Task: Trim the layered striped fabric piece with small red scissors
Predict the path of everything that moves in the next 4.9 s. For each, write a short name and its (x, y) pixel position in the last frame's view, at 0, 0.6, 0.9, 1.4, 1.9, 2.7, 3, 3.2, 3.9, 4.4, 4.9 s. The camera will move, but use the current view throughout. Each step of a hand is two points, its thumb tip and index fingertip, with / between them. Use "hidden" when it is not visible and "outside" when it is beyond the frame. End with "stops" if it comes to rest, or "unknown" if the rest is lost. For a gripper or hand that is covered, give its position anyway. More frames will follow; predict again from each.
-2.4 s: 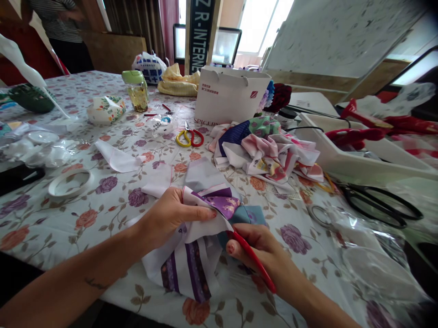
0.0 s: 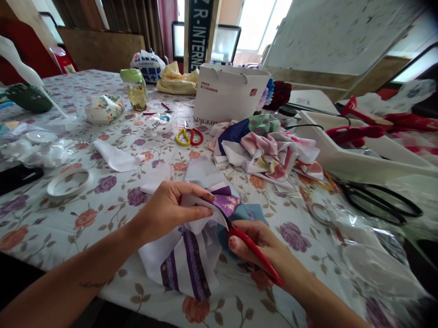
left hand: (217, 211)/(215, 200) (217, 215)/(216, 207) (214, 216)/(216, 207) (216, 217)/(217, 205) (218, 219)/(220, 204) (219, 220)/(221, 201) (220, 220)/(221, 201) (219, 219)/(220, 200) (222, 222)/(223, 203) stops

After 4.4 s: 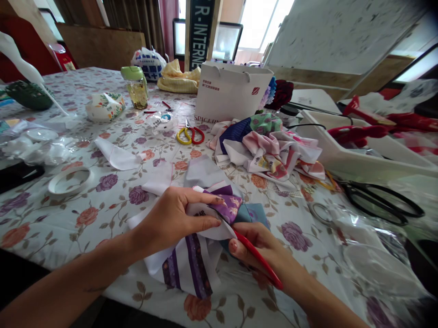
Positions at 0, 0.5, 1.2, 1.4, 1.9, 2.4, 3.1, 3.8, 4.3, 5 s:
left hand: (224, 222)/(226, 203) (224, 222)/(227, 203) (219, 215)/(221, 201) (219, 217)/(222, 197) (222, 224)/(226, 203) (221, 222)/(225, 203) (222, 220)/(224, 201) (223, 224)/(224, 204) (224, 225)/(224, 204) (223, 216)/(224, 202)

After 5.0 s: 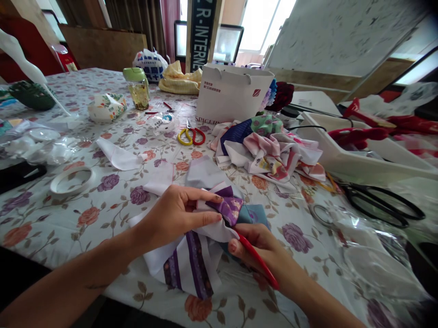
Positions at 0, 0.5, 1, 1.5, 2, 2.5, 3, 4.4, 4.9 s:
left hand: (224, 217)/(225, 203) (223, 220)/(225, 199) (225, 225)/(227, 202) (221, 223)/(226, 203) (221, 221)/(223, 201) (221, 221)/(224, 201) (223, 223)/(225, 202) (224, 226)/(227, 204) (224, 229)/(227, 205)

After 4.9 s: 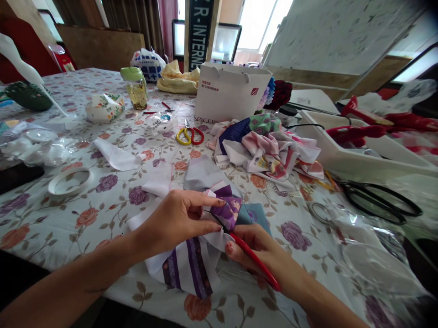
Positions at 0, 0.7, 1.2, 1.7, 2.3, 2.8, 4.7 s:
small red-handled scissors: (245, 249) (243, 246) (247, 238) (251, 223) (264, 210) (249, 223) (244, 192)
purple-striped white and blue fabric: (199, 241) (198, 242) (199, 234) (200, 226) (203, 213) (202, 228) (208, 196)
left hand: (222, 228)/(225, 204) (225, 228)/(226, 204) (223, 206)/(224, 195) (207, 184)/(205, 177) (242, 236)/(251, 201) (219, 194)/(221, 181) unknown
right hand: (218, 248)/(242, 258) (216, 246)/(245, 256) (221, 232)/(245, 247) (230, 210)/(253, 225) (233, 220)/(242, 213) (230, 245)/(247, 231) (247, 194)/(244, 195)

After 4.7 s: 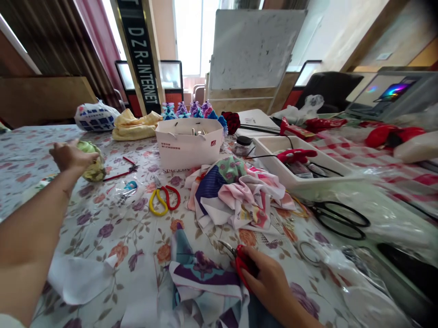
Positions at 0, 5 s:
right hand: (243, 265)/(240, 264) outside

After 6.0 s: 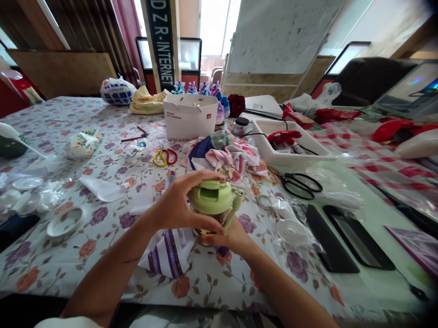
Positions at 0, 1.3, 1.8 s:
clear tea bottle with green lid: (212, 210) (207, 217) (207, 197)
left hand: (221, 226)/(224, 176) (215, 178)/(217, 194) (215, 146)/(216, 161)
right hand: (199, 238)/(198, 207) (196, 244)/(199, 225) (196, 219)/(198, 192)

